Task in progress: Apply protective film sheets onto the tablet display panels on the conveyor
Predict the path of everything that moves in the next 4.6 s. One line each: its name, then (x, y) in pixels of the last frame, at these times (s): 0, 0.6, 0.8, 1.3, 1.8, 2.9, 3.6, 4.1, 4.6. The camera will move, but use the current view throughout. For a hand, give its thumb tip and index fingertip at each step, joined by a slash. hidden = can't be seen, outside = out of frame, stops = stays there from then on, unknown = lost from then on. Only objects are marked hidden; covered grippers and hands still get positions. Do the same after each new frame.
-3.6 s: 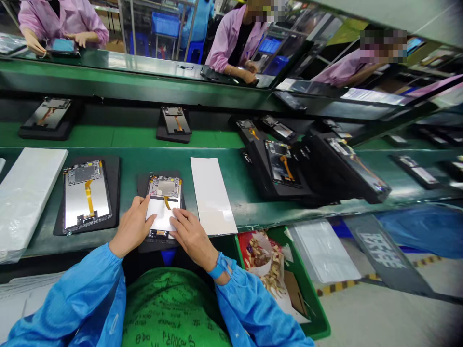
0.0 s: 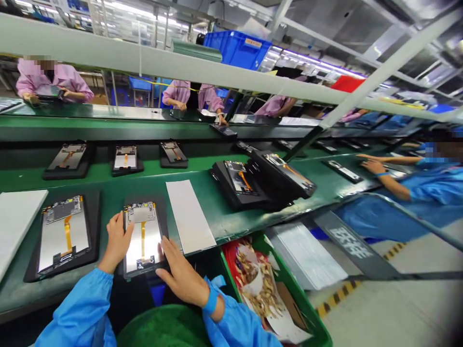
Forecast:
tablet display panel on black foam pad: (143, 236) (141, 226) stops
left hand: (132, 220)/(128, 210) (163, 237)/(164, 224) (191, 260)/(199, 247) (192, 263)/(197, 247) (140, 244)/(150, 232) (134, 231)/(141, 219) (137, 226)/(139, 218) unknown
right hand: (161, 273)/(159, 244) (202, 232)/(198, 227) (202, 233)/(199, 229) (204, 231)/(202, 232) (153, 217)/(155, 220) (143, 214)/(141, 207) (141, 206)/(142, 204) (142, 219)/(139, 216) (131, 285)/(122, 275)

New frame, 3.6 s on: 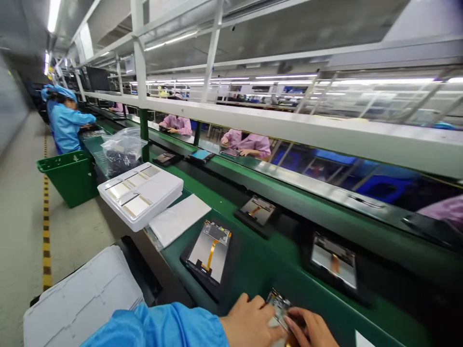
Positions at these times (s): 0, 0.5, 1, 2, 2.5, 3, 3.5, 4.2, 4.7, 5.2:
white rectangular sheet with black edge: hidden hidden hidden outside outside outside outside outside outside (249, 345)
right hand: (287, 318)/(285, 314) outside/(302, 344) outside outside outside outside outside unknown

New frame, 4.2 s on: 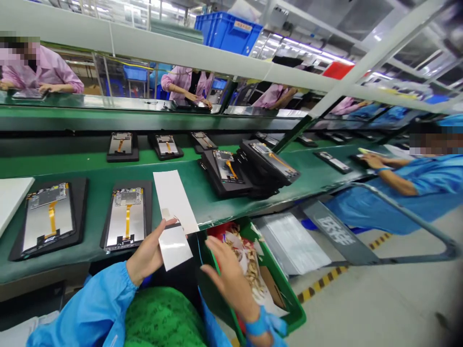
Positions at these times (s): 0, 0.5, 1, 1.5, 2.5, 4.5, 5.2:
tablet display panel on black foam pad: (204, 142) (204, 142) (204, 142) (204, 142) (204, 142) (204, 142) (233, 129)
white rectangular sheet with black edge: (174, 245) (102, 244) (104, 229) (124, 217) (125, 218) hidden hidden
left hand: (167, 219)/(179, 220) (99, 244)/(100, 231) (99, 224)/(97, 212) (123, 216)/(116, 208) (117, 219)/(118, 210) unknown
right hand: (213, 260)/(211, 243) (132, 239)/(128, 228) (133, 201)/(129, 204) (139, 235)/(136, 220) (143, 231)/(135, 222) (222, 142)/(225, 139) (225, 134)/(229, 132)

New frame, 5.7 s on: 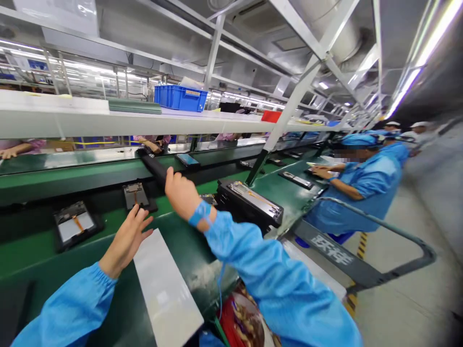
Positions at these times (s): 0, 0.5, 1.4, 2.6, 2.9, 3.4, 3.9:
tablet display panel on black foam pad: (154, 170) (89, 331) (79, 336) stops
left hand: (143, 208)/(144, 203) outside/(65, 326) outside/(163, 327) outside/(83, 339) outside/(77, 320) (58, 344)/(79, 308) (70, 333)/(81, 313)
right hand: (171, 184)/(169, 169) outside (154, 302)/(150, 296) (88, 303)/(89, 307) (85, 297)/(84, 302) (87, 294)/(84, 298) (91, 298)/(88, 290)

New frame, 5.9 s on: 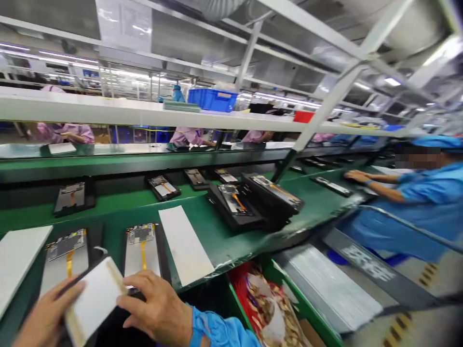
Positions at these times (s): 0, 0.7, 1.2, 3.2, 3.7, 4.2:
white rectangular sheet with black edge: (94, 300) (186, 262) (186, 273) (204, 280) (201, 283) (140, 296)
right hand: (126, 319)/(124, 299) (212, 283)/(201, 277) (208, 276)/(207, 281) (195, 298)/(200, 306) (265, 297)/(260, 295) (153, 294)/(145, 274)

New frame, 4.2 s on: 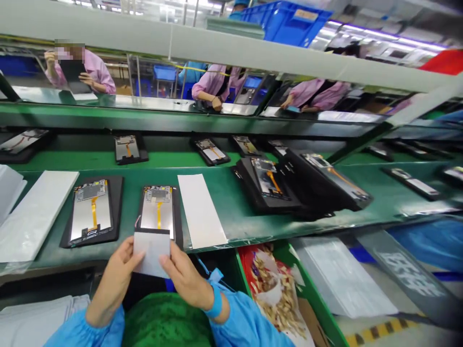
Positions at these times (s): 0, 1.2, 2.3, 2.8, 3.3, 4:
white rectangular sheet with black edge: (152, 253) (158, 225) stops
left hand: (143, 250)/(140, 232) (152, 217)/(148, 204) (147, 214)/(148, 204) (145, 212)/(147, 205) (146, 212)/(151, 207) (146, 215)/(147, 206)
right hand: (164, 255)/(158, 236) (170, 236)/(167, 223) (170, 233)/(166, 225) stops

